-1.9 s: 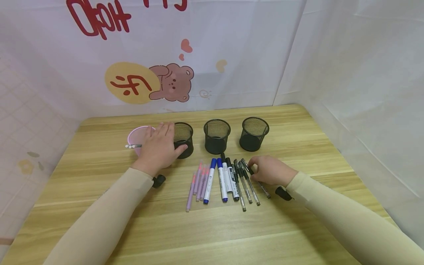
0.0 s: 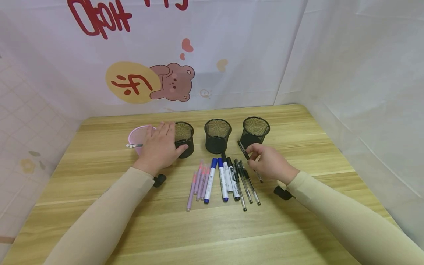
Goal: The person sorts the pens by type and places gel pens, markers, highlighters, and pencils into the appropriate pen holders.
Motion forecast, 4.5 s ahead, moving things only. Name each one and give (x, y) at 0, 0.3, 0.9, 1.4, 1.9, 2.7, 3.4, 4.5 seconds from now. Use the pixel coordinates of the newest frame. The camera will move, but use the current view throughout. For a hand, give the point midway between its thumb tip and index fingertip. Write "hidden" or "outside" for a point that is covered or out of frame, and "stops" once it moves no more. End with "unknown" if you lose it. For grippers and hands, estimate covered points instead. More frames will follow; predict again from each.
black-capped clear gel pen: (250, 162) (247, 157) (234, 149) (220, 140) (207, 130) (188, 121) (183, 129) (181, 137)
right hand: (249, 159) (246, 156) (233, 148) (221, 140) (206, 130) (188, 120) (183, 127) (184, 131)

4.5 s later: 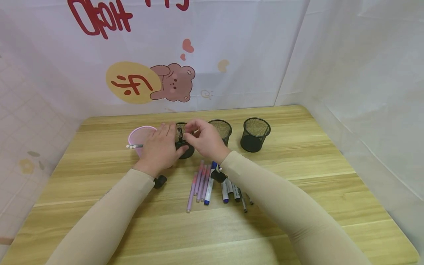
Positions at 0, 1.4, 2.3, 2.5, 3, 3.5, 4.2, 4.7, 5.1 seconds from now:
black-capped clear gel pen: (251, 187) (251, 187) (251, 187) (251, 187) (251, 184) (252, 181) (252, 179) (251, 175) (249, 170)
right hand: (184, 132) (222, 142) (246, 172) (248, 177) (248, 179) (247, 177) (249, 174) (248, 169) (247, 166)

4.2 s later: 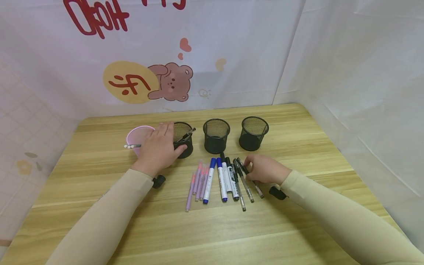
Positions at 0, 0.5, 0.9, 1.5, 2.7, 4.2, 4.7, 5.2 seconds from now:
black-capped clear gel pen: (250, 177) (249, 174) (247, 168) (243, 162) (223, 147) (191, 127) (186, 125) (186, 132)
right hand: (247, 173) (247, 168) (246, 165) (243, 160) (223, 148) (191, 127) (186, 124) (187, 132)

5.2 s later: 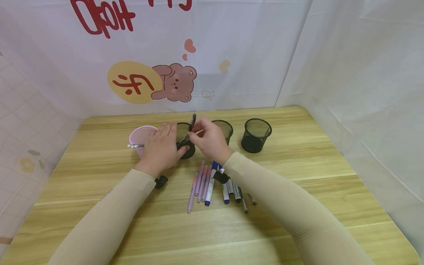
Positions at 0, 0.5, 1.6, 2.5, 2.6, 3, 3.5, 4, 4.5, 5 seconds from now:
black-capped clear gel pen: (247, 185) (247, 185) (247, 185) (247, 185) (247, 185) (247, 185) (247, 183) (248, 183) (251, 179) (252, 174)
right hand: (190, 133) (190, 133) (208, 137) (234, 158) (236, 160) (242, 169) (243, 175) (243, 176) (244, 173) (245, 170)

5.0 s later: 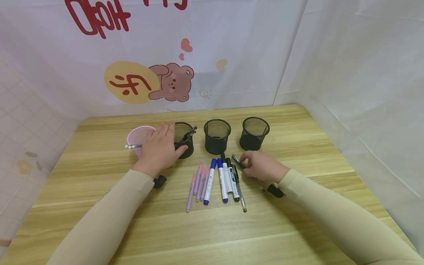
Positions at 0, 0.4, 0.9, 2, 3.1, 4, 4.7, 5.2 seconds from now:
black-capped clear gel pen: (248, 173) (248, 168) (244, 163) (234, 154) (220, 147) (200, 132) (194, 126) (190, 131)
right hand: (243, 169) (242, 164) (240, 159) (232, 154) (218, 147) (201, 134) (194, 127) (190, 130)

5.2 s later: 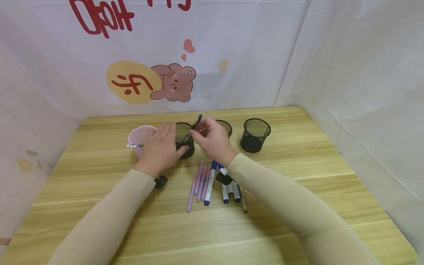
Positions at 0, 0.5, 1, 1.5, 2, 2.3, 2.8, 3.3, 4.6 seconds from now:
black-capped clear gel pen: (240, 191) (240, 191) (240, 191) (240, 191) (240, 191) (240, 191) (240, 191) (240, 191) (245, 182)
right hand: (192, 130) (192, 134) (192, 132) (194, 132) (206, 135) (213, 143) (227, 162) (234, 175) (240, 175)

